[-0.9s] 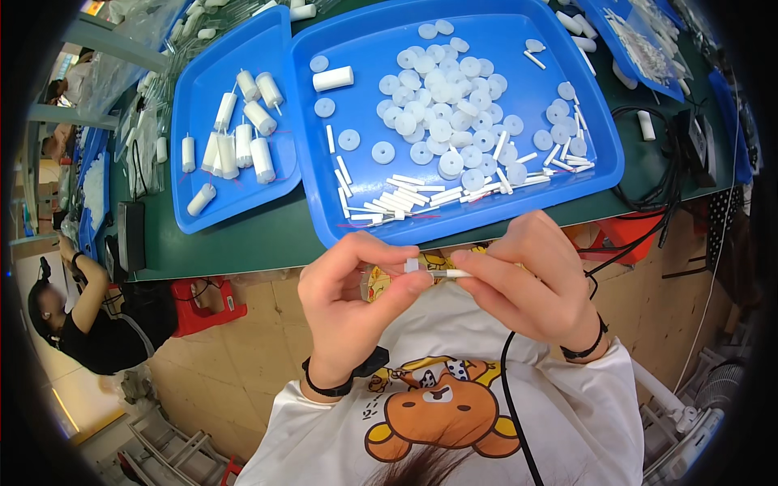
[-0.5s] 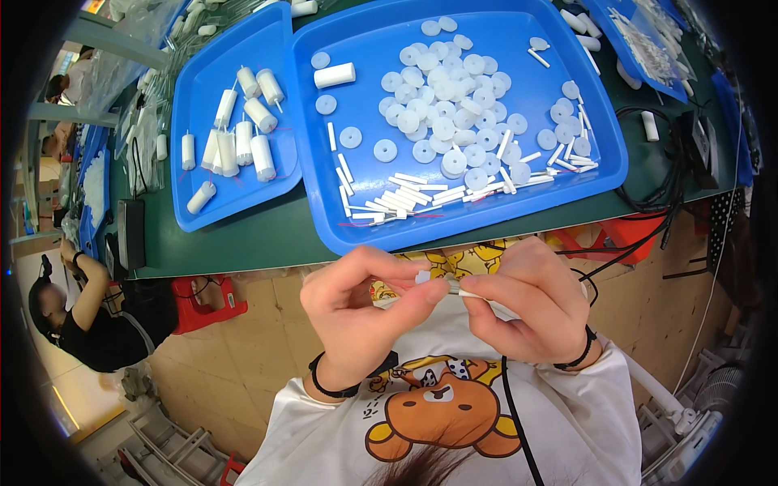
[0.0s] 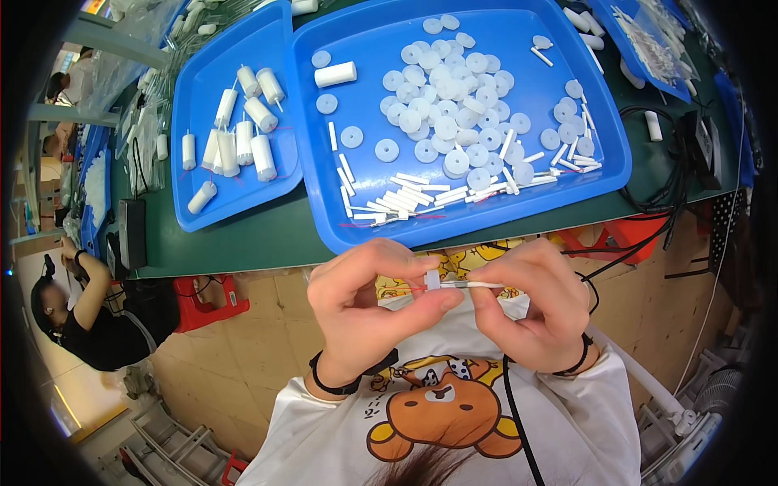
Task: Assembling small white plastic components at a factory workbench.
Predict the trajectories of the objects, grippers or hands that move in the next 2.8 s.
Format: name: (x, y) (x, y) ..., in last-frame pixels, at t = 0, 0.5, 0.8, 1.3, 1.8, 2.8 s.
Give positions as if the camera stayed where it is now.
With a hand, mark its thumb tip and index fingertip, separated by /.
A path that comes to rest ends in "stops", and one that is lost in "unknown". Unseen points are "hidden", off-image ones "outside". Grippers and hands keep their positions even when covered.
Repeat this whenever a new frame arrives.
translucent white plastic disc cap: (433, 281) (452, 283) (486, 313) (512, 305) (598, 244) (637, 223)
left hand: (453, 292)/(426, 269) (465, 297)/(451, 258) (498, 340)/(477, 234) (503, 316)/(494, 230) (480, 240)/(484, 212) (307, 6)/outside
right hand: (472, 292)/(477, 269) (478, 309)/(471, 272) (504, 326)/(485, 277) (521, 320)/(514, 285) (604, 252)/(601, 223) (649, 224)/(632, 207)

